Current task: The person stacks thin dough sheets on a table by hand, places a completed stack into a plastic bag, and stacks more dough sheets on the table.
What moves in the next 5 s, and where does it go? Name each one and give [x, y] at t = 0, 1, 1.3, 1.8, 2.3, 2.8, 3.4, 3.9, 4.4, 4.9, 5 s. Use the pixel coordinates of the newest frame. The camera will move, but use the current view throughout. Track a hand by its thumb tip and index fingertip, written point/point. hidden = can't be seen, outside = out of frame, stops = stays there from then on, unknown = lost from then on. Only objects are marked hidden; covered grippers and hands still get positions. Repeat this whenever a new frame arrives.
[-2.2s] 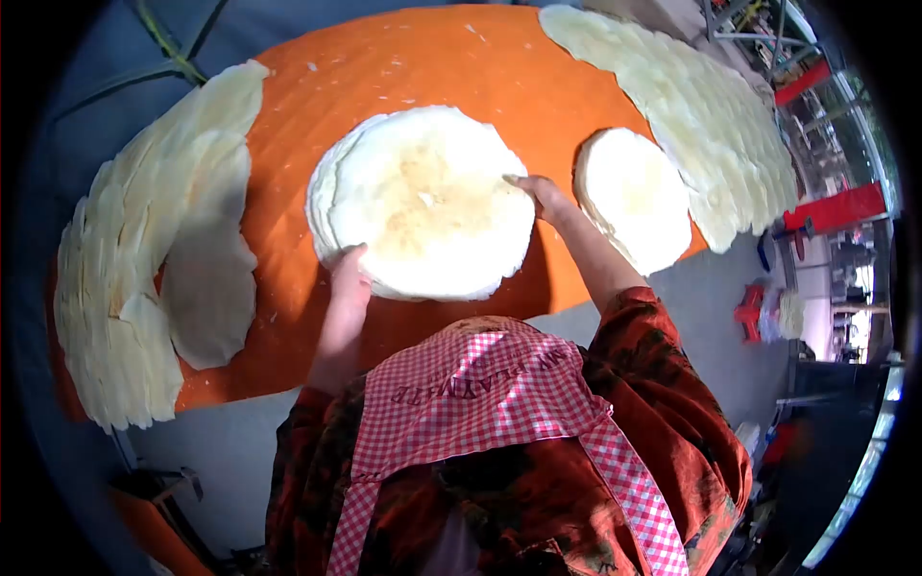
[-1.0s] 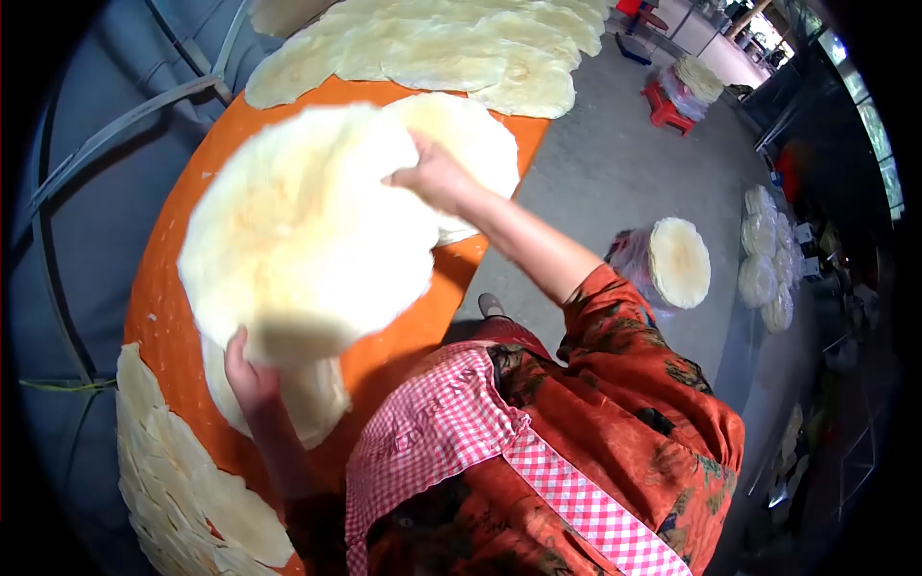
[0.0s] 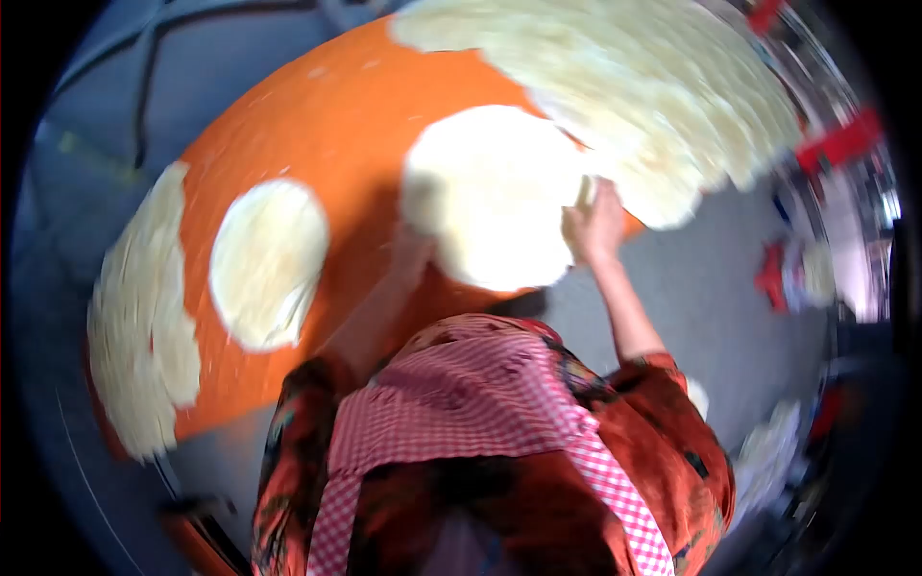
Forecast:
bunch of thin dough sheets: [268, 264] [245, 282] [237, 287] [193, 226] [243, 280] [230, 277] [239, 286] [183, 271] [239, 275] [229, 274] [209, 270]
left hand: [435, 238]/[422, 223] [247, 367]/[247, 361] [244, 349]/[246, 341] [288, 345]/[279, 334] [260, 352]/[256, 346] [256, 353]/[251, 349] [248, 349]/[250, 348] [228, 362]/[231, 358] [260, 340]/[270, 328] [246, 332]/[247, 320] [243, 343]/[242, 336]
right hand: [573, 210]/[592, 180] [276, 305]/[270, 305] [264, 296]/[264, 292] [177, 211]/[176, 209] [276, 295]/[273, 293] [240, 272]/[234, 266] [275, 318]/[262, 310] [189, 263]/[178, 265] [279, 284]/[262, 283] [253, 267]/[242, 261] [215, 248]/[208, 250]

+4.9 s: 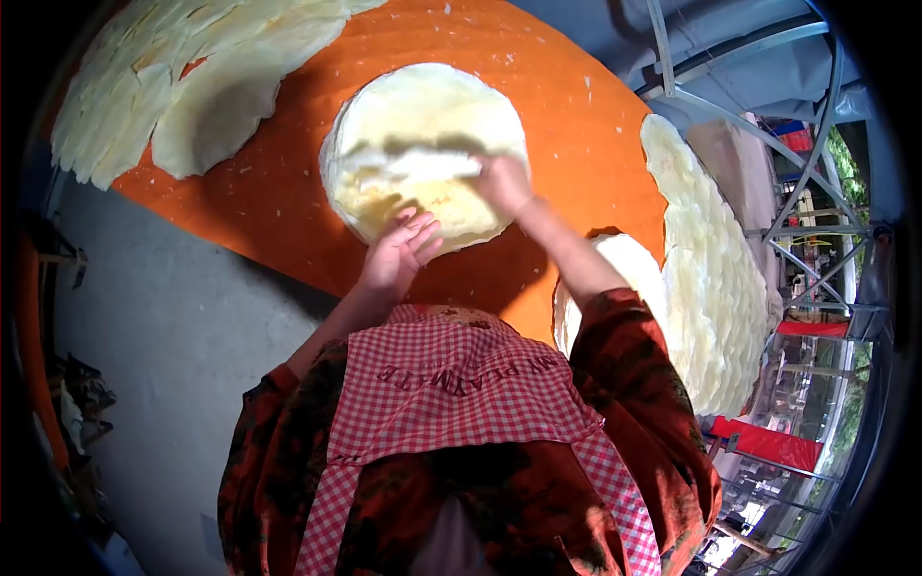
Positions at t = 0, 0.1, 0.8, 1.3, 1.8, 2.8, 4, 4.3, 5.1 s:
bunch of thin dough sheets: [425, 141] [421, 116] [423, 161] [424, 161] [424, 160] [417, 137] [423, 156] [455, 66] [448, 184]
left hand: [411, 226]/[414, 212] [386, 226]/[383, 214] [378, 241]/[389, 239] [385, 240]/[386, 225] [400, 235]/[404, 227] [402, 238]/[404, 232] [391, 218]/[412, 205] [363, 194]/[373, 185] [384, 205]/[385, 193]
right hand: [469, 176]/[466, 159] [497, 137]/[488, 125] [465, 218]/[457, 204] [465, 222]/[457, 204] [474, 233]/[462, 219] [475, 157]/[473, 145] [455, 213]/[447, 187] [503, 49]/[497, 26] [519, 198]/[516, 199]

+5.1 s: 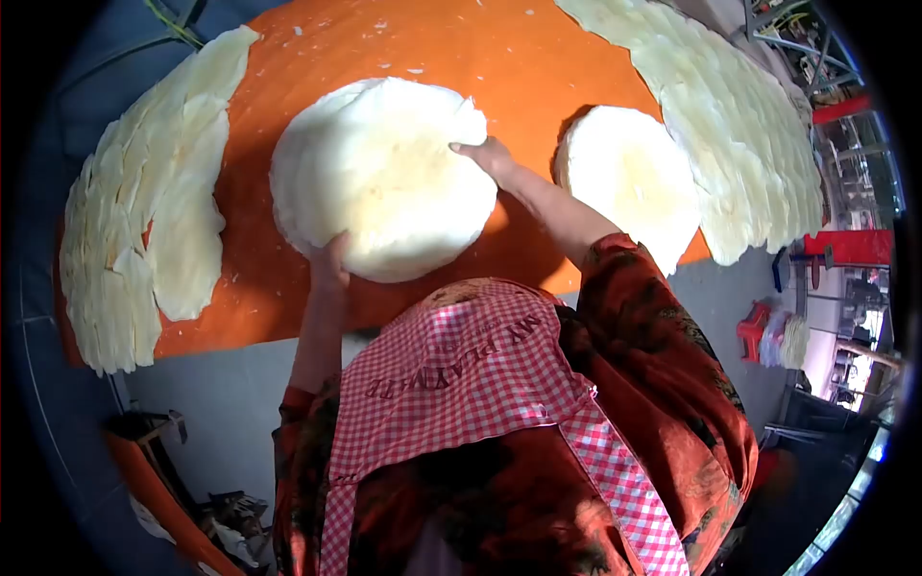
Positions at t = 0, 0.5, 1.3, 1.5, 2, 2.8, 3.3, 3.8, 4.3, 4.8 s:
bunch of thin dough sheets: [386, 179] [396, 181] [443, 193] [517, 169] [707, 182] [645, 206] [617, 192] [611, 193] [685, 182] [654, 196]
left hand: [345, 235]/[343, 222] [363, 249]/[363, 237] [358, 207]/[357, 186] [406, 195]/[395, 163] [668, 160]/[645, 128] [575, 208]/[576, 199] [542, 194]/[540, 168] [528, 182]/[526, 172] [619, 172]/[615, 166] [588, 175]/[569, 162]
right hand: [456, 146]/[461, 145] [478, 203]/[470, 196] [520, 199]/[525, 185] [602, 182]/[605, 164] [758, 192]/[757, 176] [684, 251]/[683, 240] [687, 209]/[667, 210] [668, 197]/[661, 187] [741, 188]/[735, 173] [717, 196]/[695, 190]

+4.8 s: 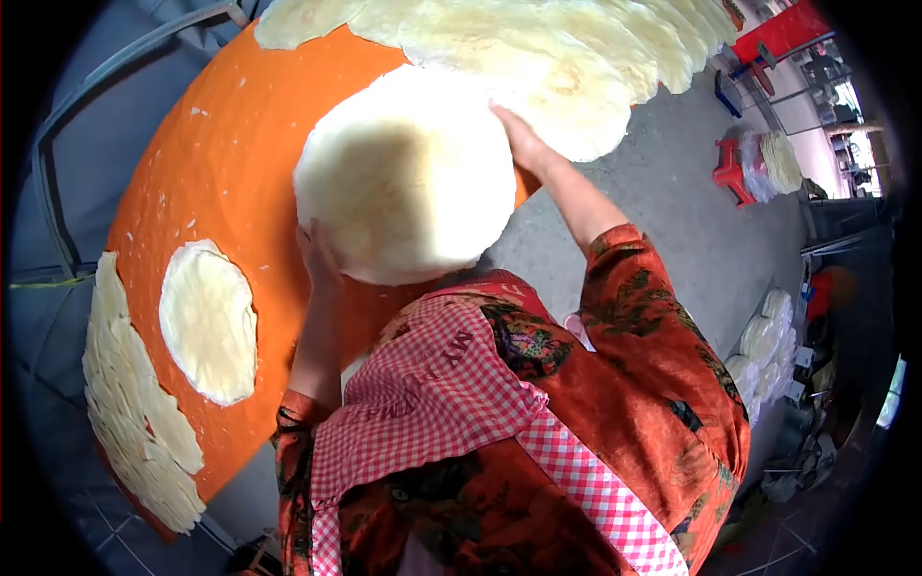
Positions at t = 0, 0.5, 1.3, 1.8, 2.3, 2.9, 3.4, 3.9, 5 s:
bunch of thin dough sheets: [405, 173] [400, 178] [401, 176] [381, 187] hidden hidden hidden hidden hidden
bunch of thin dough sheets: [207, 321] [207, 321] [207, 321] [207, 321] [207, 321] [222, 312] [221, 310] [171, 268] [155, 315]
left hand: [315, 222]/[306, 215] [328, 228]/[306, 216] [328, 229]/[296, 219] [372, 232]/[355, 201] [263, 387]/[264, 388] [233, 399]/[229, 389] [237, 395]/[231, 384] [241, 384]/[240, 379] [228, 406]/[229, 404]
right hand: [483, 104]/[473, 112] [468, 115]/[487, 111] [472, 130]/[491, 97] [416, 150]/[411, 112] [253, 335]/[240, 320] [243, 393]/[221, 381] [238, 392]/[218, 383] [126, 317]/[128, 309] [146, 372]/[143, 373]

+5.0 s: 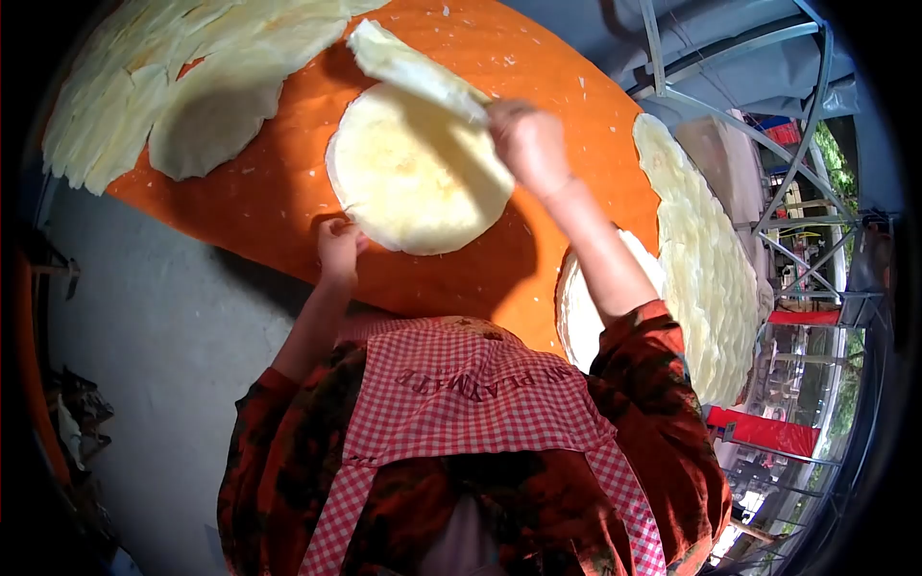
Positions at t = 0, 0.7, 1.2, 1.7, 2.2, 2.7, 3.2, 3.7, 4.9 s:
bunch of thin dough sheets: [421, 79] [421, 159] [432, 132] [428, 158] [427, 155] [453, 88] [428, 157] [426, 155] [427, 200]
left hand: [354, 223]/[348, 220] [377, 215]/[380, 207] [370, 221]/[364, 213] [395, 229]/[395, 213] [395, 220]/[395, 211] [394, 219]/[391, 213] [393, 224]/[397, 217] [386, 223]/[393, 214] [359, 210]/[358, 204]
right hand: [490, 135]/[482, 124] [413, 223]/[419, 192] [447, 196]/[440, 179] [417, 223]/[418, 197] [410, 225]/[410, 198] [485, 81]/[485, 79] [413, 225]/[410, 209] [409, 237]/[408, 208] [523, 201]/[511, 202]

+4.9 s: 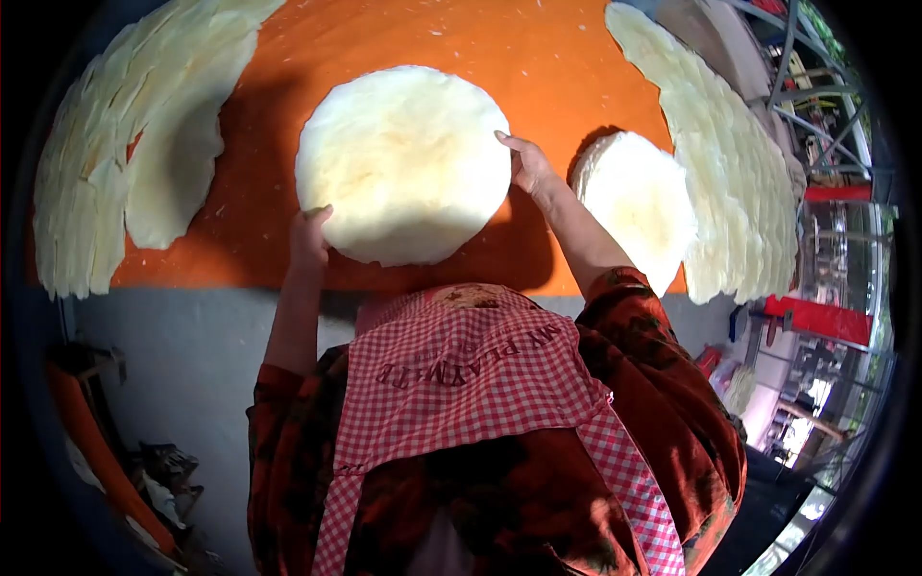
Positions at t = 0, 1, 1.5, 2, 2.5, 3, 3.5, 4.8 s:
bunch of thin dough sheets: [403, 164] [676, 194] [647, 222] hidden hidden hidden hidden hidden
thick stack of round dough sheets: [637, 206] [637, 206] [637, 206] [662, 238] [664, 239] [667, 244] [659, 231] [645, 234]
left hand: [329, 207]/[329, 199] [612, 167]/[604, 143] [600, 200]/[583, 181] [605, 201]/[591, 202] [607, 205]/[590, 205] [628, 215]/[606, 215] [602, 201]/[587, 200] [573, 195]/[562, 194]
right hand: [496, 135]/[486, 139] [721, 234]/[726, 216] [681, 256]/[682, 258] [687, 253]/[676, 257] [696, 255]/[686, 245] [693, 266]/[682, 251] [680, 271]/[669, 259] [671, 257]/[656, 249]

